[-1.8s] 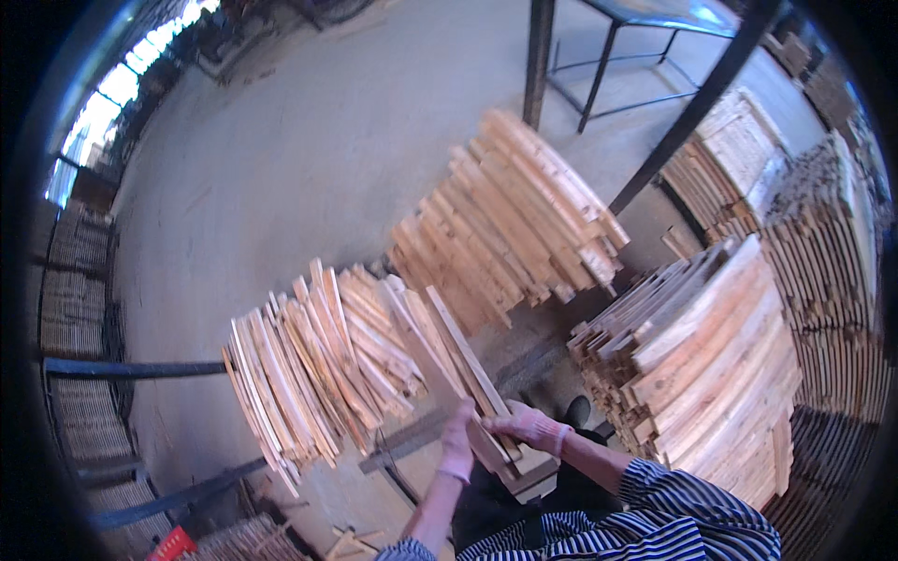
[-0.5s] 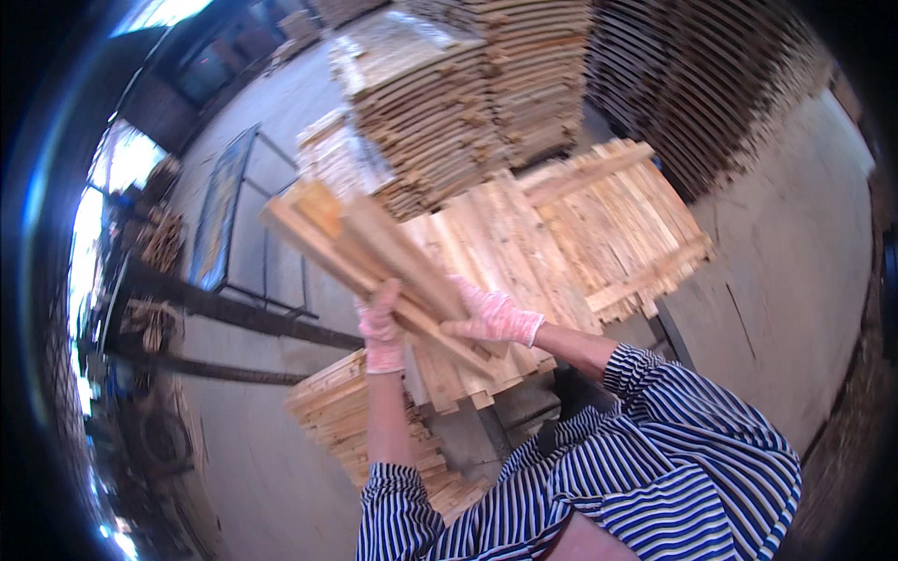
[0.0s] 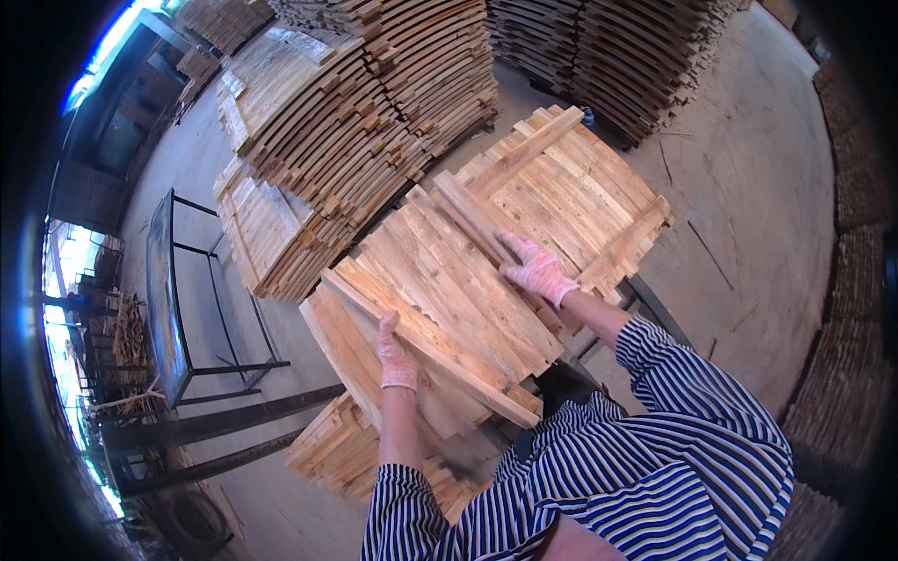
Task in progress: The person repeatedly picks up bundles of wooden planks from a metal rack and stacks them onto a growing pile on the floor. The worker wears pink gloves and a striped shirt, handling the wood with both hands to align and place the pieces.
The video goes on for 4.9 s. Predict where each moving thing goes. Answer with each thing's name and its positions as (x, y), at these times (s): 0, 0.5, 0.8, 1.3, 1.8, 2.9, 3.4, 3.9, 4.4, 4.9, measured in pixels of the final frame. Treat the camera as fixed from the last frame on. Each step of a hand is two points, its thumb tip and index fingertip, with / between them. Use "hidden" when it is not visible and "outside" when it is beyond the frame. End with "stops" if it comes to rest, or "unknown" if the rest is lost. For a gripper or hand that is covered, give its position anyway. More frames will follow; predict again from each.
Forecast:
bundle of wooden planks: (442, 320) (466, 272) (479, 266) (454, 245) hidden hidden hidden hidden hidden hidden
short brown wooden plank: hidden hidden hidden hidden hidden (493, 557) (493, 545) outside (230, 474) (230, 474)
bundle of wooden planks: hidden hidden hidden hidden hidden outside outside (500, 551) (472, 548) (485, 560)
left hand: (394, 314)/(400, 305) (438, 248)/(441, 241) (431, 249)/(433, 245) (444, 230)/(455, 237) (526, 282)/(477, 240) (531, 537)/(542, 544) (535, 523)/(539, 513) (572, 517)/(551, 519) (508, 526)/(514, 513) (501, 547)/(504, 532)
right hand: (502, 271)/(502, 232) (474, 283)/(482, 262) (505, 242)/(516, 228) (476, 269)/(474, 233) (533, 244)/(525, 224) (497, 522)/(487, 519) (517, 549)/(519, 539) outside (478, 545)/(472, 526) (487, 549)/(490, 528)

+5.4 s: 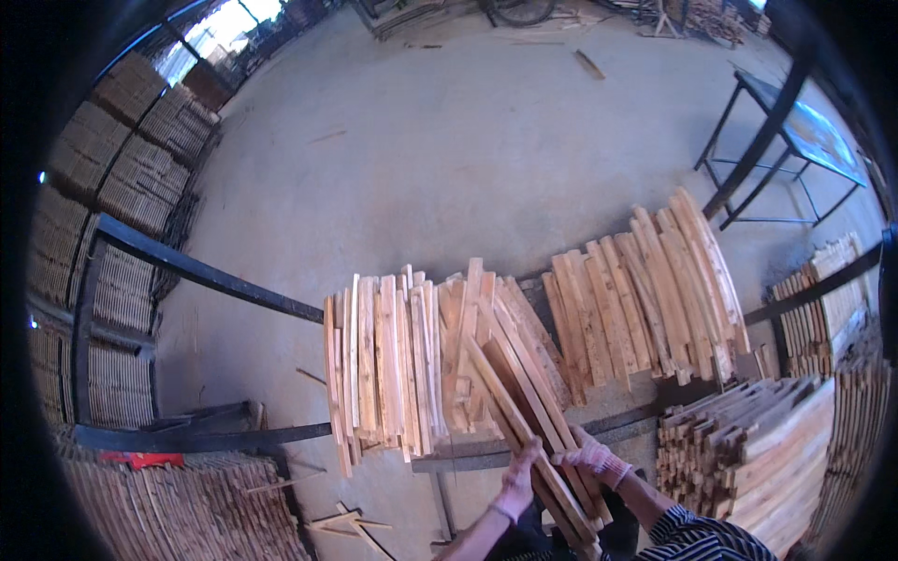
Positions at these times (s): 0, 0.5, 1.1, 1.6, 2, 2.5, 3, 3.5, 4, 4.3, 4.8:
bundle of wooden planks: (533, 428) (749, 330) (834, 428) (802, 499) (776, 523) (776, 526) (777, 523) (770, 540) (769, 557) (765, 553) outside
left hand: (549, 459)/(540, 442) (718, 459)/(713, 432) (794, 467)/(805, 451) (831, 488)/(824, 477) (805, 497)/(797, 489) (803, 500)/(796, 492) (802, 499)/(794, 491) (809, 515)/(795, 518) (790, 546)/(781, 546) (793, 541)/(781, 543) outside/(776, 553)
right hand: (552, 456)/(559, 424) (756, 457)/(777, 401) (819, 491)/(840, 473) (803, 534)/(803, 528) outside outside outside outside outside outside outside

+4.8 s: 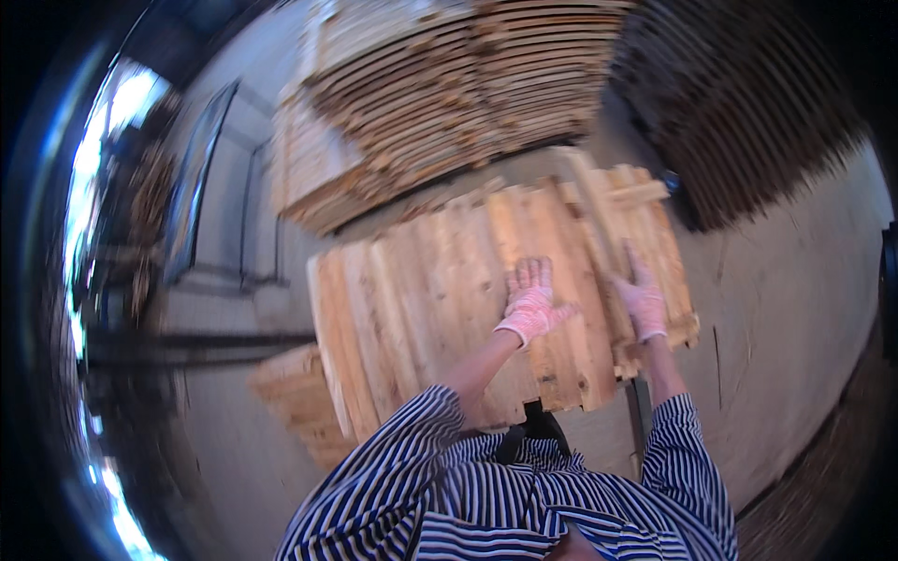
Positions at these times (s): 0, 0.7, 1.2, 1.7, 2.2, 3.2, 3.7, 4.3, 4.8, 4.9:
bundle of wooden planks: (589, 266) (570, 299) hidden hidden hidden hidden hidden hidden hidden hidden
bundle of wooden planks: hidden hidden (362, 529) (364, 530) (375, 527) (375, 555) (379, 549) (299, 510) (221, 418) (286, 405)
left hand: (576, 309)/(545, 258) (478, 423)/(473, 394) (412, 522)/(411, 535) (397, 520)/(400, 534) (399, 511)/(406, 514) (416, 558)/(416, 544) (382, 552)/(393, 540) (330, 520)/(326, 512) (295, 461)/(255, 438) (329, 447)/(289, 422)
right hand: (608, 277)/(624, 248) (578, 287)/(595, 259) (429, 495)/(417, 483) (404, 502)/(402, 493) (384, 519)/(392, 507) (378, 553)/(380, 540) (389, 550)/(384, 530) (346, 517)/(333, 491) (306, 468)/(284, 426) (342, 434)/(327, 394)

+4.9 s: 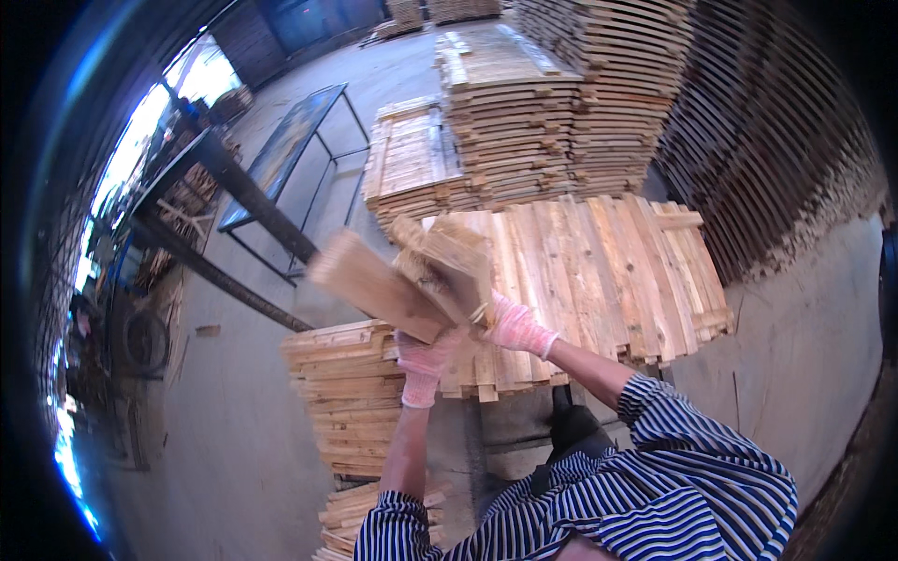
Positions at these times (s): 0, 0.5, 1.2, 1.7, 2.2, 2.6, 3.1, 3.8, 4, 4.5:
bundle of wooden planks: (418, 285) (542, 264) (607, 272) (634, 260) (632, 267) (657, 241) (672, 274) hidden hidden hidden
left hand: (456, 331)/(413, 304) (517, 261)/(519, 254) (592, 254)/(593, 262) (626, 239)/(628, 249) (624, 240)/(622, 254) (660, 236)/(642, 239) (651, 300)/(639, 257) (494, 488)/(494, 487) outside outside
right hand: (463, 333)/(461, 288) (575, 296)/(584, 262) (679, 270)/(688, 254) (649, 251)/(651, 245) (685, 266)/(690, 258) (669, 248)/(675, 232) (689, 272)/(691, 267) (573, 310)/(573, 283) (489, 439)/(467, 427) (434, 542)/(421, 535)

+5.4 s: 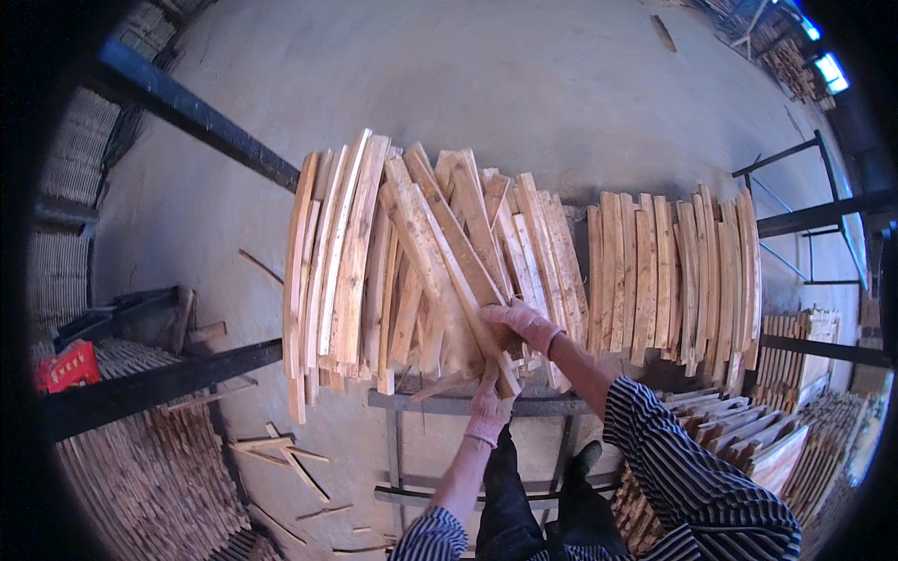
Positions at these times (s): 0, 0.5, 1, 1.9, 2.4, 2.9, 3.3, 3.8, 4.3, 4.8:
bundle of wooden planks: (449, 266) (529, 316) (668, 403) (835, 466) (795, 526) outside outside outside outside outside
left hand: (496, 361)/(508, 354) (463, 395)/(448, 385) (653, 407)/(661, 394) (811, 519)/(818, 491) (782, 556)/(788, 549) outside outside outside outside outside
right hand: (493, 310)/(494, 316) (579, 387)/(555, 390) (700, 514)/(670, 498) (790, 541)/(808, 517) (768, 540)/(773, 536) outside outside outside outside outside

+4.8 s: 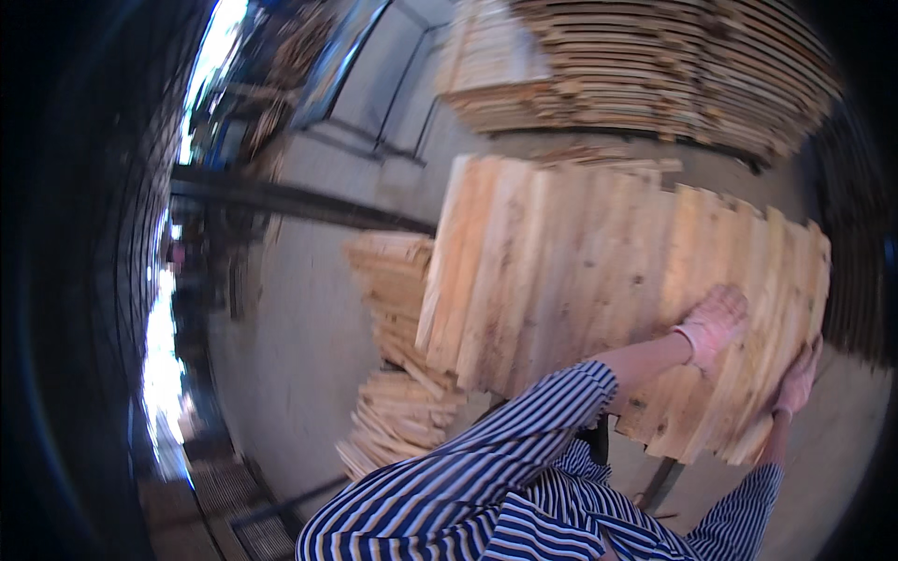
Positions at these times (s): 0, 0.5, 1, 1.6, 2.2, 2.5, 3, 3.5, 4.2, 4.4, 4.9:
small bundle of wooden planks: hidden hidden (423, 400) (415, 395) (415, 405) (426, 410) (400, 400) (322, 318) (632, 313) (702, 343) (682, 341)
left hand: (715, 378)/(746, 314) (486, 413)/(466, 391) (470, 416)/(478, 422) (444, 403)/(450, 402) (454, 450)/(443, 466) (451, 439)/(454, 440) (382, 412)/(402, 398) (344, 351)/(353, 308) (615, 261)/(645, 259) (687, 278)/(694, 277) (685, 281)/(692, 290)
right hand: (810, 349)/(821, 336) (624, 324)/(649, 289) (460, 419)/(462, 398) (436, 375)/(431, 354) (425, 411)/(435, 401) (424, 426)/(433, 413) (407, 430)/(417, 412) (387, 389)/(392, 331) (610, 345)/(658, 290) (696, 355)/(725, 315) (819, 360)/(828, 344)

